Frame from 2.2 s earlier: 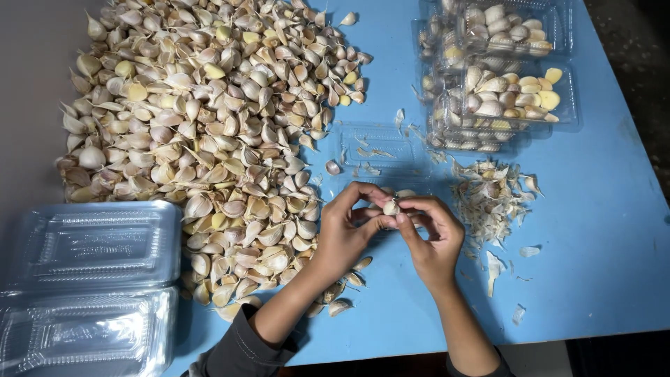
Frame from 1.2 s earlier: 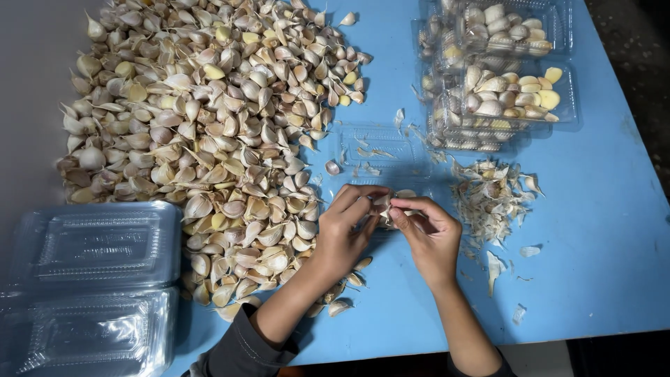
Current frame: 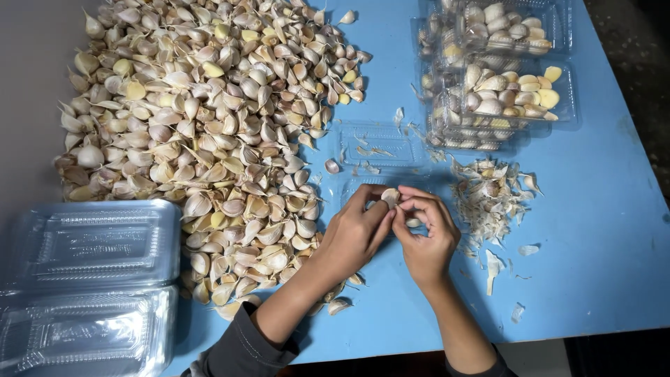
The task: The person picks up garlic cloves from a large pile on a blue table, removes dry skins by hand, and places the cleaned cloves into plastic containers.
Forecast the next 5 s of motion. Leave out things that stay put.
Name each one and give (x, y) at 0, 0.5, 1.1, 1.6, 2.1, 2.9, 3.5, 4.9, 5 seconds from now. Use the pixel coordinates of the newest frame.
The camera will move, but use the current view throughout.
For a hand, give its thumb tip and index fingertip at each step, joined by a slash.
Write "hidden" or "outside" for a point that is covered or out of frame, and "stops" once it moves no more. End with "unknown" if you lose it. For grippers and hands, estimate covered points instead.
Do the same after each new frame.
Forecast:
garlic clove: (389, 197) (387, 202) (385, 207) (386, 202) (380, 208) (383, 203) (388, 209) (388, 216) (387, 216)
left hand: (395, 211)/(385, 220) (393, 209)/(384, 224) (374, 202)/(369, 219) (389, 210)/(374, 222) (382, 205)/(368, 221) (380, 202)/(378, 195) (385, 203)/(389, 195) (398, 216)/(399, 208) (399, 216)/(397, 208)
right hand: (400, 204)/(403, 207) (400, 206)/(403, 210) (426, 204)/(430, 208) (398, 202)/(402, 202) (423, 197)/(424, 203) (493, 194)/(499, 182) (393, 208)/(396, 204) (403, 213)/(404, 211) (402, 214)/(403, 212)

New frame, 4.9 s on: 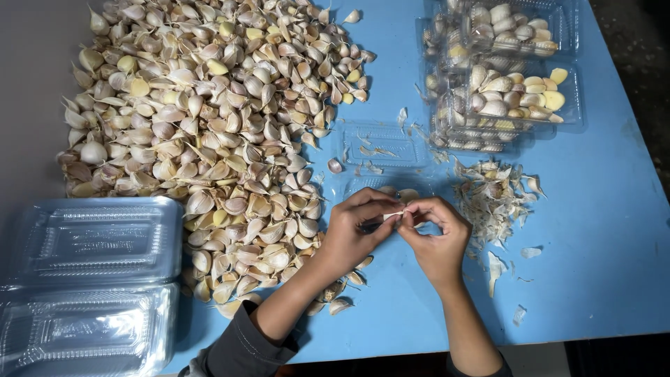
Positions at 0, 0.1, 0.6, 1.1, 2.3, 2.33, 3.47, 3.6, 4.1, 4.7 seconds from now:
garlic clove: (392, 216) (390, 217) (391, 215) (390, 215) (360, 182) (361, 183) (394, 202) (394, 203) (386, 202) (386, 198)
left hand: (402, 217)/(403, 208) (403, 216)/(401, 208) (396, 215)/(396, 211) (395, 216)/(394, 211) (352, 181)/(348, 181) (353, 182)/(350, 181) (389, 203)/(389, 198) (389, 202)/(389, 198) (389, 203)/(387, 189) (385, 203)/(388, 187)
right hand: (406, 213)/(408, 211) (405, 214)/(407, 212) (411, 213)/(412, 210) (418, 213)/(421, 209) (421, 211)/(425, 209) (426, 208)/(429, 206) (396, 212)/(401, 205) (400, 210)/(400, 209) (406, 211)/(404, 217) (494, 205)/(496, 190)

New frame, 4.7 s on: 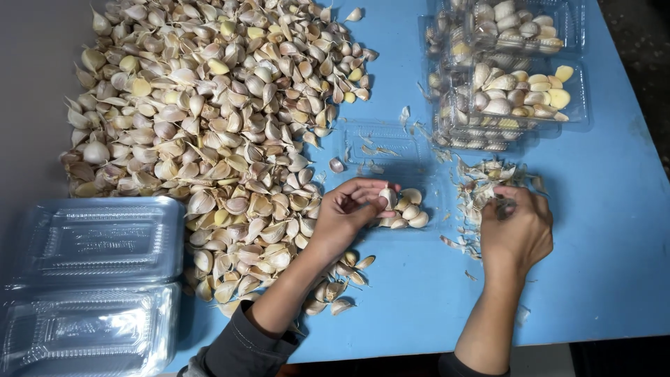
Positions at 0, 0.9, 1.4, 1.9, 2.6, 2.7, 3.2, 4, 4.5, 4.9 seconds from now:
garlic clove: (387, 198) (395, 213) (394, 214) (393, 216) (402, 213) (402, 212) (401, 210) (394, 200) (391, 202) (400, 216)
left hand: (386, 203)/(389, 187) (405, 226)/(400, 202) (402, 216)/(404, 202) (401, 219)/(403, 207) (413, 226)/(408, 214) (408, 217)/(403, 208) (407, 219)/(402, 201) (381, 200)/(391, 191) (384, 204)/(394, 191) (401, 219)/(398, 200)
right hand: (496, 204)/(499, 188) (407, 211)/(410, 208) (409, 214)/(410, 211) (410, 216)/(410, 213) (420, 209)/(421, 210) (417, 211)/(419, 211) (431, 208)/(432, 209) (511, 194)/(518, 193) (517, 196)/(528, 183) (413, 214)/(414, 201)

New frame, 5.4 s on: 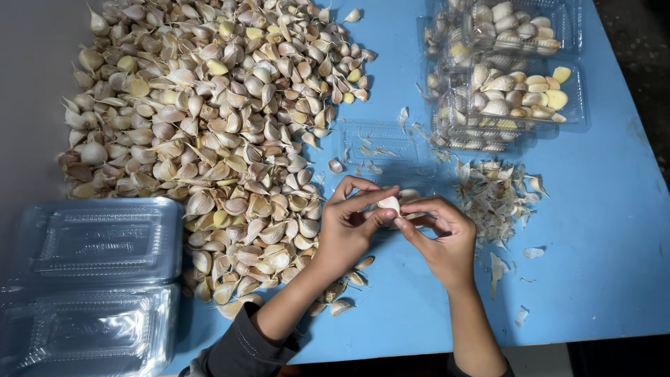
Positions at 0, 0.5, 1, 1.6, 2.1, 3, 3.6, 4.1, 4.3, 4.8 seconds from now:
garlic clove: (389, 204) (402, 209) (400, 213) (403, 219) (394, 208) (396, 206) (399, 209) (404, 218) (404, 218) (399, 211)
left hand: (395, 210)/(392, 186) (405, 222)/(402, 196) (406, 223)/(401, 202) (415, 229)/(412, 205) (401, 220)/(399, 196) (401, 219)/(397, 192) (407, 223)/(402, 195) (410, 236)/(408, 203) (408, 232)/(406, 201) (405, 224)/(402, 195)
right hand: (395, 218)/(403, 208) (418, 207)/(421, 203) (415, 209)/(418, 207) (415, 217)/(417, 212) (420, 213)/(420, 206) (427, 204)/(421, 197) (410, 205)/(410, 203) (416, 215)/(419, 218) (418, 216)/(419, 219) (413, 220)/(414, 222)

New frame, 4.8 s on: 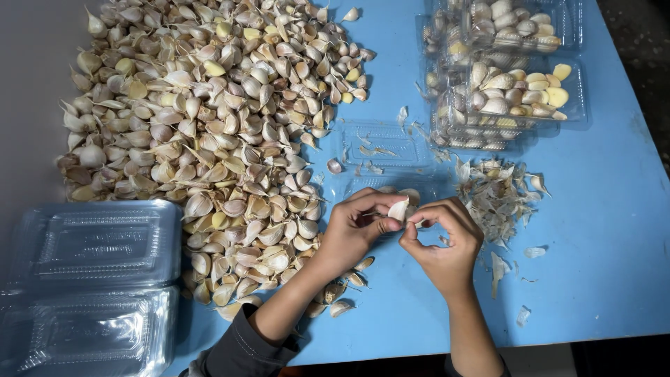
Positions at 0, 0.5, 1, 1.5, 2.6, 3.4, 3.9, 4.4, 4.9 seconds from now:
garlic clove: (398, 210) (386, 194) (394, 202) (395, 203) (388, 195) (391, 213) (394, 217) (388, 197) (390, 208)
left hand: (404, 224)/(401, 195) (386, 204)/(387, 181) (395, 213)/(394, 190) (402, 216)/(400, 191) (382, 206)/(387, 183) (401, 224)/(396, 205) (403, 227)/(397, 207) (389, 208)/(387, 187) (378, 194)/(402, 197)
right hand: (412, 220)/(412, 223) (485, 197)/(486, 193) (466, 199)/(456, 192) (403, 210)/(405, 208) (502, 192)/(496, 202) (401, 217)/(405, 215) (407, 222)/(407, 225) (484, 201)/(488, 203) (439, 205)/(437, 185)

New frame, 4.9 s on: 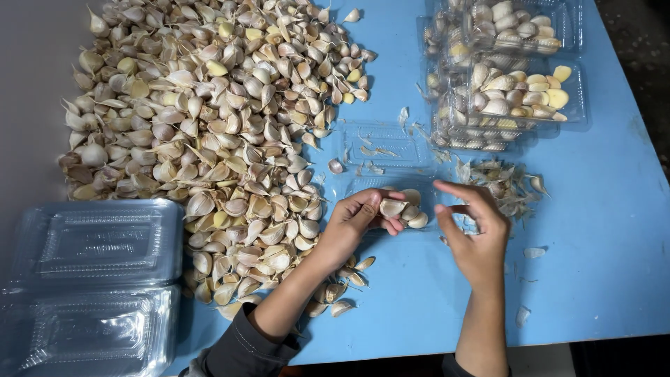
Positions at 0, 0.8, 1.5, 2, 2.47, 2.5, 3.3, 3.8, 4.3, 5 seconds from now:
garlic clove: (392, 207) (395, 206) (397, 213) (399, 215) (399, 222) (399, 222) (397, 220) (397, 211) (397, 208) (400, 214)
left hand: (379, 194)/(403, 197) (395, 208)/(402, 187) (397, 209)/(403, 219) (407, 218)/(407, 224) (401, 214)/(401, 235) (401, 214)/(401, 236) (392, 214)/(411, 222) (384, 210)/(409, 198) (391, 209)/(406, 195) (408, 219)/(402, 216)
right hand: (440, 205)/(438, 185) (404, 221)/(407, 214) (405, 216)/(405, 215) (409, 221)/(413, 226) (415, 220)/(417, 223) (416, 220)/(417, 222) (515, 196)/(503, 208) (478, 197)/(470, 186) (408, 214)/(409, 210) (413, 219)/(415, 224)

